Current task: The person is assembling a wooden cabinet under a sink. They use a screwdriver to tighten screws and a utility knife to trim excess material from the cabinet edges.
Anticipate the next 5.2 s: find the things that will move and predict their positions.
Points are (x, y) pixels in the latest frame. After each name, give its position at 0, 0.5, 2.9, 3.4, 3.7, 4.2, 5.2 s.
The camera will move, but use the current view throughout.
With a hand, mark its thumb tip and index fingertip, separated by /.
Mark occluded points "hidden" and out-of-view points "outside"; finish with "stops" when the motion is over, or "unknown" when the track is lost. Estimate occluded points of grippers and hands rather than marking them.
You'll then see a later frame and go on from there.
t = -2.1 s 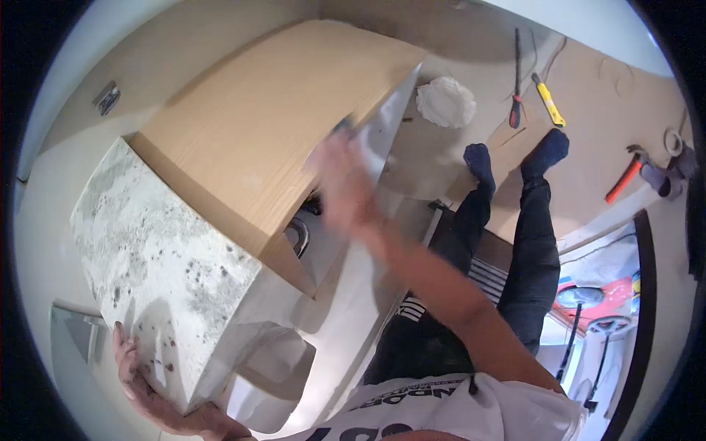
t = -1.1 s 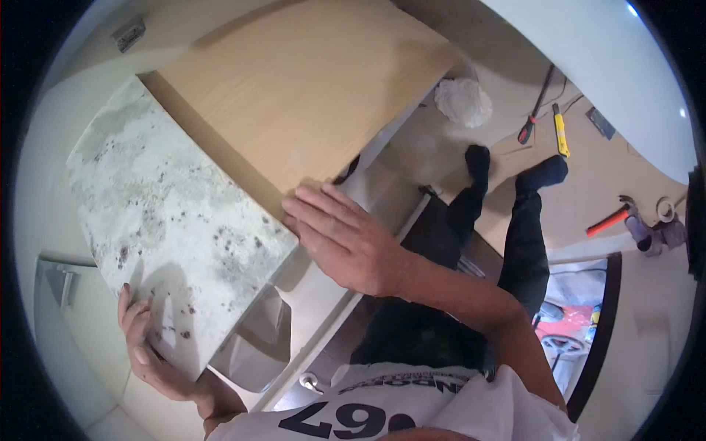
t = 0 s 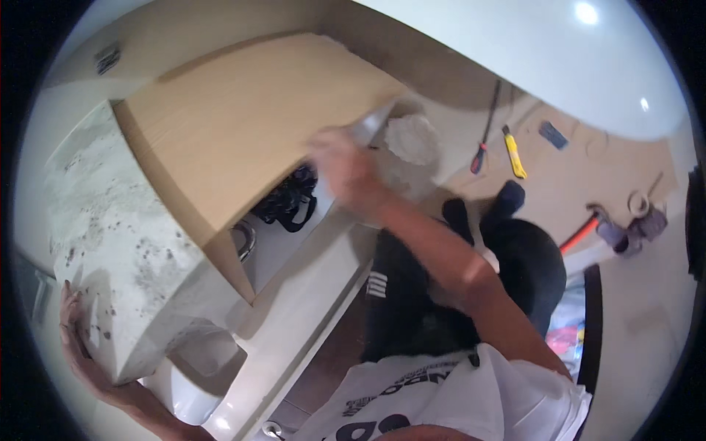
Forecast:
metal file with red and black handle: (488, 128) (488, 128) (430, 203) (454, 182) (400, 187) (339, 179) (288, 170)
left hand: (70, 332)/(71, 297) (57, 306)/(50, 260) unknown
right hand: (316, 166)/(307, 153) (247, 198)/(238, 192) (443, 193)/(422, 170) (491, 174)/(470, 152) (466, 164)/(418, 152) (401, 140)/(349, 138) (369, 134)/(330, 116)

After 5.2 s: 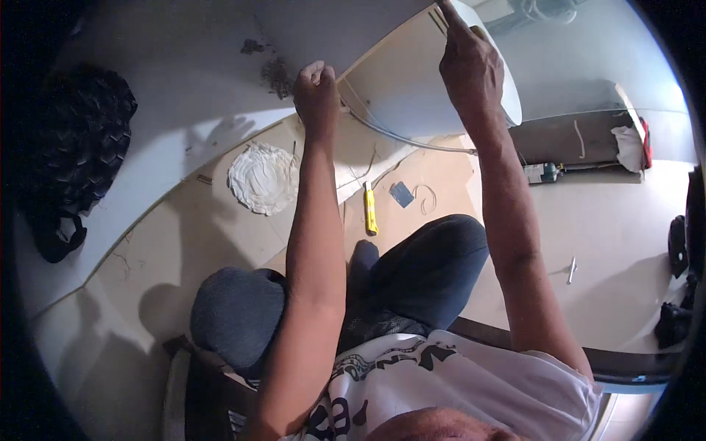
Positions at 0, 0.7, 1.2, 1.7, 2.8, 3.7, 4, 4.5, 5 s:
metal file with red and black handle: (445, 9) (492, 2) (458, 56) (523, 13) (428, 163) (352, 132) (341, 122) (356, 94) (340, 125)
left hand: (330, 72)/(325, 67) (387, 71)/(362, 51) (409, 82)/(376, 48) (403, 81)/(372, 45) outside (333, 134)/(338, 138) (336, 117)/(353, 130) (347, 100)/(362, 109) (341, 113)/(357, 122)
right hand: (439, 59)/(426, 31) (491, 43)/(483, 23) (495, 79)/(481, 48) (522, 57)/(512, 22) (445, 179)/(438, 166) (366, 156)/(352, 135) (353, 136)/(342, 116) (359, 125)/(354, 103) (355, 134)/(349, 117)

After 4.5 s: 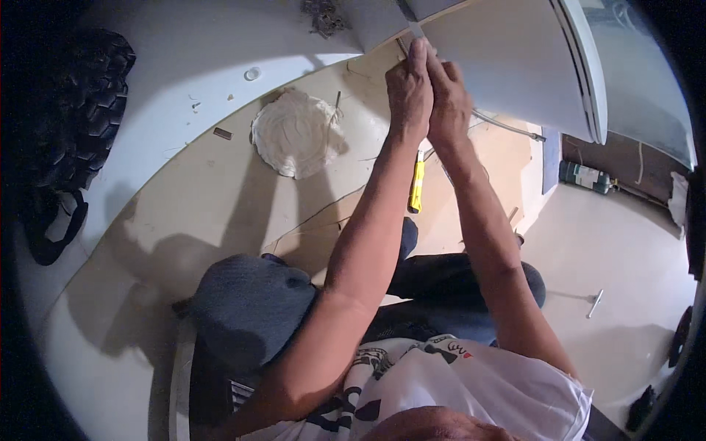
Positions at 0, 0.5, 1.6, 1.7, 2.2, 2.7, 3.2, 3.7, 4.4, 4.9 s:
metal file with red and black handle: (422, 44) (394, 79) (433, 79) (437, 82) (424, 83) (419, 73) (419, 81) (416, 79) (407, 80) (437, 54)
left hand: (409, 51)/(427, 64) (399, 65)/(416, 77) (420, 66)/(435, 79) (425, 59)/(439, 76) (410, 73)/(434, 81) (410, 64)/(433, 77) (410, 67)/(429, 82) (414, 66)/(427, 87) (405, 65)/(428, 81) (445, 50)/(447, 60)
right hand: (421, 85)/(418, 56) (413, 95)/(408, 72) (434, 101)/(429, 85) (440, 95)/(434, 81) (435, 109)/(419, 80) (431, 100)/(420, 76) (427, 108)/(421, 88) (426, 102)/(420, 87) (415, 101)/(408, 85) (436, 96)/(439, 73)

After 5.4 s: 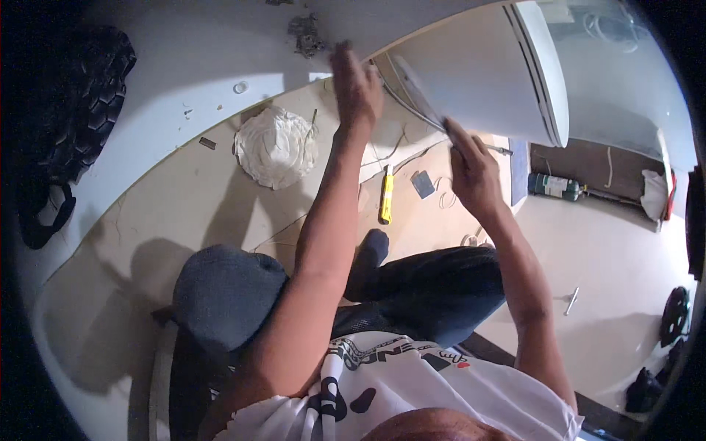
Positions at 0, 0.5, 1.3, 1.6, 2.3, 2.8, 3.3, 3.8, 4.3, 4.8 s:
metal file with red and black handle: (440, 116) (443, 130) (225, 171) (283, 115) (311, 103) (293, 124) (304, 125) (408, 151) (440, 161) (435, 150)
left hand: (371, 62)/(348, 44) (378, 86)/(350, 63) (167, 118)/(161, 95) (166, 121)/(157, 99) (117, 191)/(114, 183) (160, 280)/(156, 280) (152, 214)/(131, 207) (253, 120)/(253, 83) (332, 78)/(327, 66) (327, 125)/(340, 104)
right hand: (456, 148)/(448, 118) (455, 162)/(453, 136) (250, 193)/(233, 165) (290, 135)/(288, 124) (308, 127)/(305, 102) (290, 145)/(285, 125) (304, 145)/(299, 123) (428, 170)/(419, 151) (446, 177)/(444, 165) (442, 163)/(441, 145)

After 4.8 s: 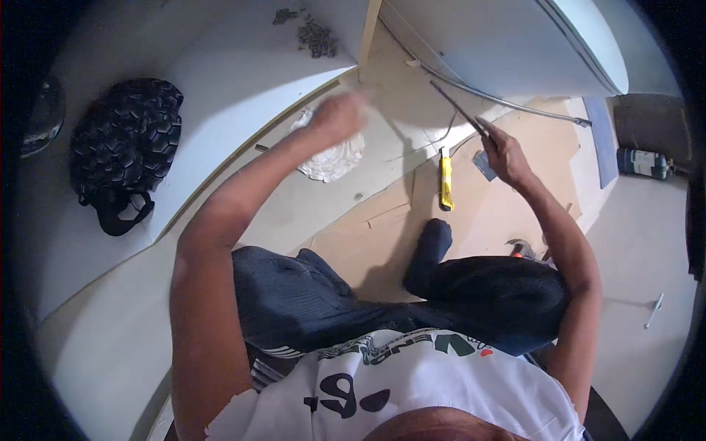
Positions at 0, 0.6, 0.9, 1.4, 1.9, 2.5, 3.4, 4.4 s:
metal file with red and black handle: (474, 123) (566, 100) (465, 74) (411, 37) (405, 37) (413, 36) (413, 10) (409, 36)
left hand: (356, 118)/(366, 96) outside (399, 77)/(371, 66) (396, 19)/(423, 23) (391, 26)/(412, 29) (404, 21)/(422, 29) (403, 6)/(422, 13) (404, 27)/(421, 41)
right hand: (485, 137)/(480, 117) (564, 128)/(566, 98) (494, 113)/(468, 73) (433, 62)/(413, 37) (416, 61)/(406, 43) (431, 55)/(410, 35) (425, 45)/(416, 24) (417, 64)/(411, 51)

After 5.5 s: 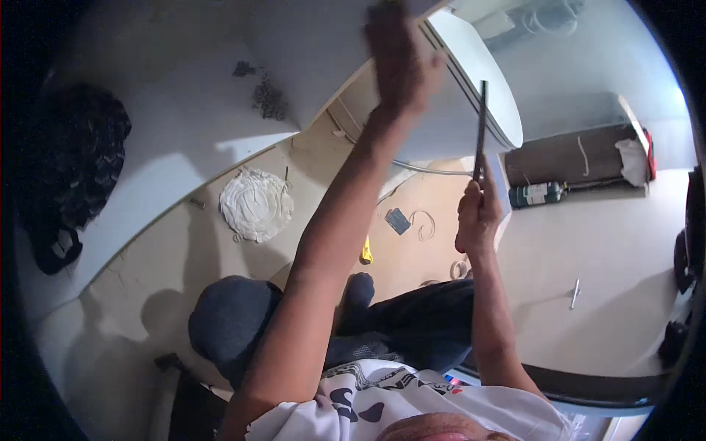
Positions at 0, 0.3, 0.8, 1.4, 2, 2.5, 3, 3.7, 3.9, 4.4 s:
metal file with red and black handle: (480, 160) (430, 118) (374, 65) (379, 119) (484, 19) (473, 46) (437, 238) (441, 208) (425, 183) (342, 141)
left hand: (437, 54)/(399, 5) (346, 117)/(313, 96) (340, 125)/(307, 105) (349, 126)/(318, 104) (335, 124)/(313, 103) (279, 112)/(268, 107) (334, 43)/(316, 22) (298, 141)/(291, 139) (322, 133)/(311, 130) unknown
right hand: (473, 185)/(482, 160) (440, 153)/(435, 119) (397, 94)/(371, 63) (409, 146)/(381, 121) (448, 81)/(437, 59) (457, 82)/(445, 46) (443, 250)/(432, 226) (448, 223)/(443, 200) (430, 196)/(422, 177) (349, 147)/(340, 127)

